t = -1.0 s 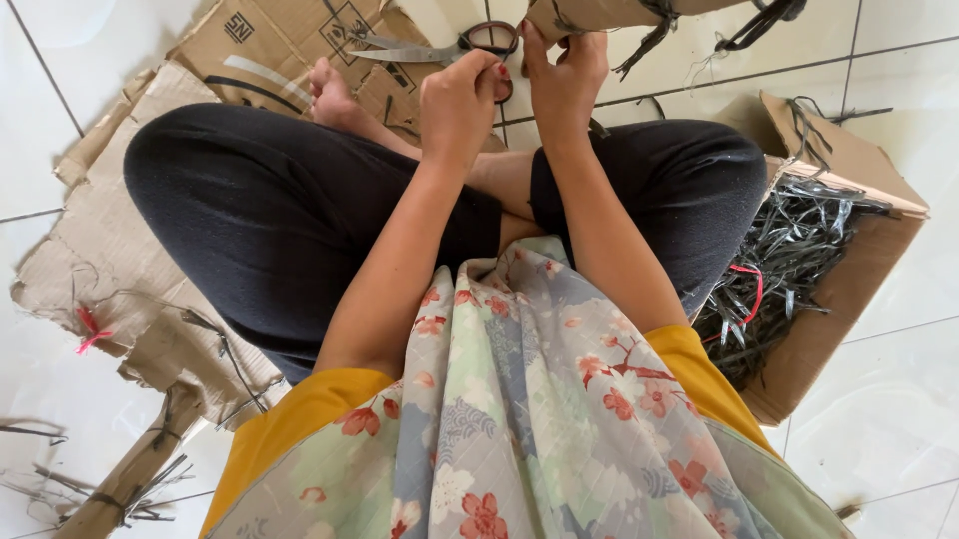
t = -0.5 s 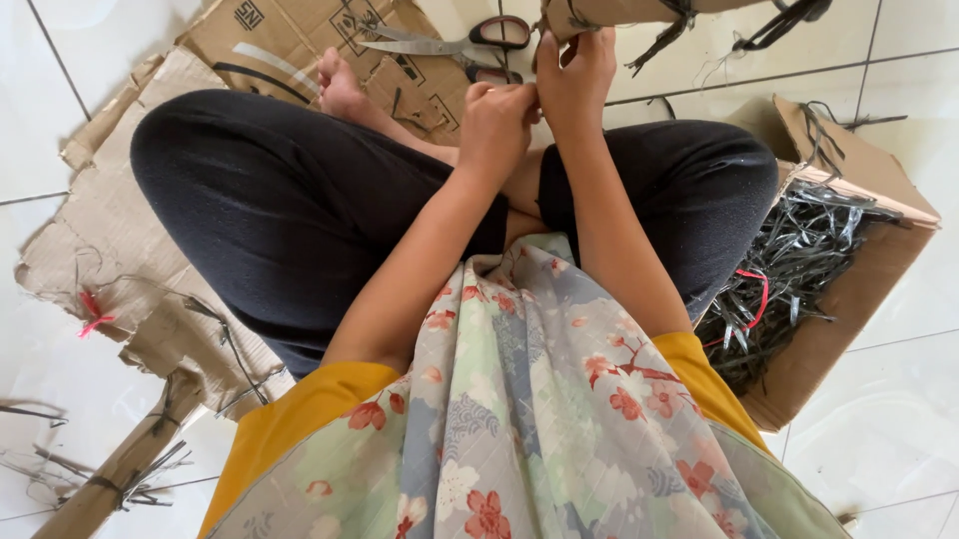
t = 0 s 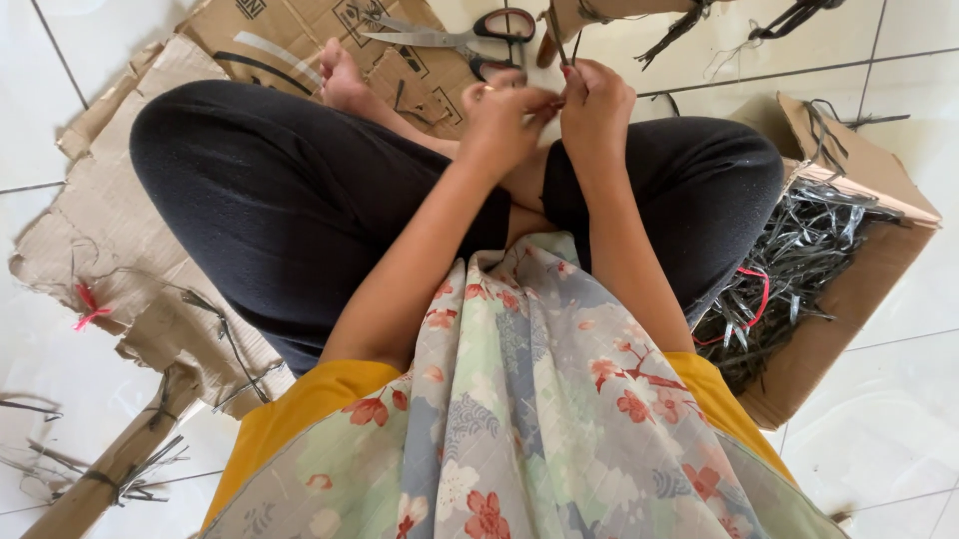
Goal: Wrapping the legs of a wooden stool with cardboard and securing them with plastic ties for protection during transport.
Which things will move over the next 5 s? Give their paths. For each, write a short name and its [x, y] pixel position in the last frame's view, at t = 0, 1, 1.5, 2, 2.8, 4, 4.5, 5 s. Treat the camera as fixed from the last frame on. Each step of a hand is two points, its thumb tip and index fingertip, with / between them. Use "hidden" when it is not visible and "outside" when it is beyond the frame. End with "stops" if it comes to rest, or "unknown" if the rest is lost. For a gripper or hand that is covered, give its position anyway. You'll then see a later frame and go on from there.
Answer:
black plastic tie strip: [566, 60] [557, 76] [534, 58] [533, 66] [533, 77] [555, 53] [555, 62] [562, 59]
left hand: [552, 115]/[560, 102] [537, 67]/[542, 47] [537, 75]/[539, 68] [531, 76]/[533, 69] [530, 84]/[538, 82] [493, 44]/[496, 41] unknown
right hand: [574, 78]/[567, 71] [597, 91]/[594, 83] [548, 46]/[545, 40] [551, 63]/[548, 51] [548, 67]/[546, 62] [624, 55]/[598, 52] [561, 75]/[567, 91] [584, 39]/[584, 39]

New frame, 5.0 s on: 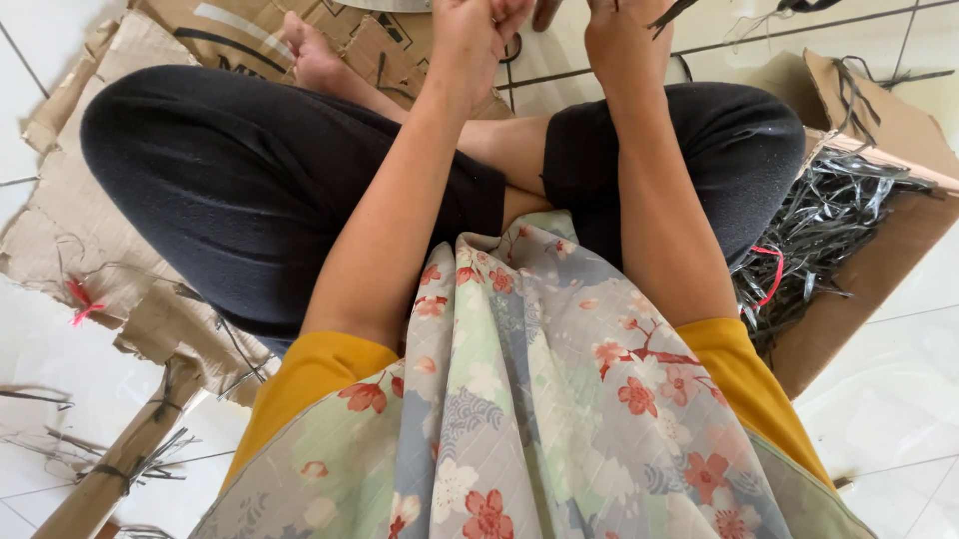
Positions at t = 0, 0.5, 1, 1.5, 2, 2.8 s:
black plastic tie strip: [577, 13] [585, 10] [562, 36] [553, 39] [558, 15] [560, 23]
left hand: outside [552, 7]/[562, 9] [554, 16]/[554, 2] [551, 16]/[554, 18] [557, 25]/[554, 10] [545, 20]/[541, 11]
right hand: outside [598, 28]/[603, 43] [553, 66]/[556, 56] [561, 29]/[554, 18] [568, 10]/[557, 15] [583, 19]/[579, 13]

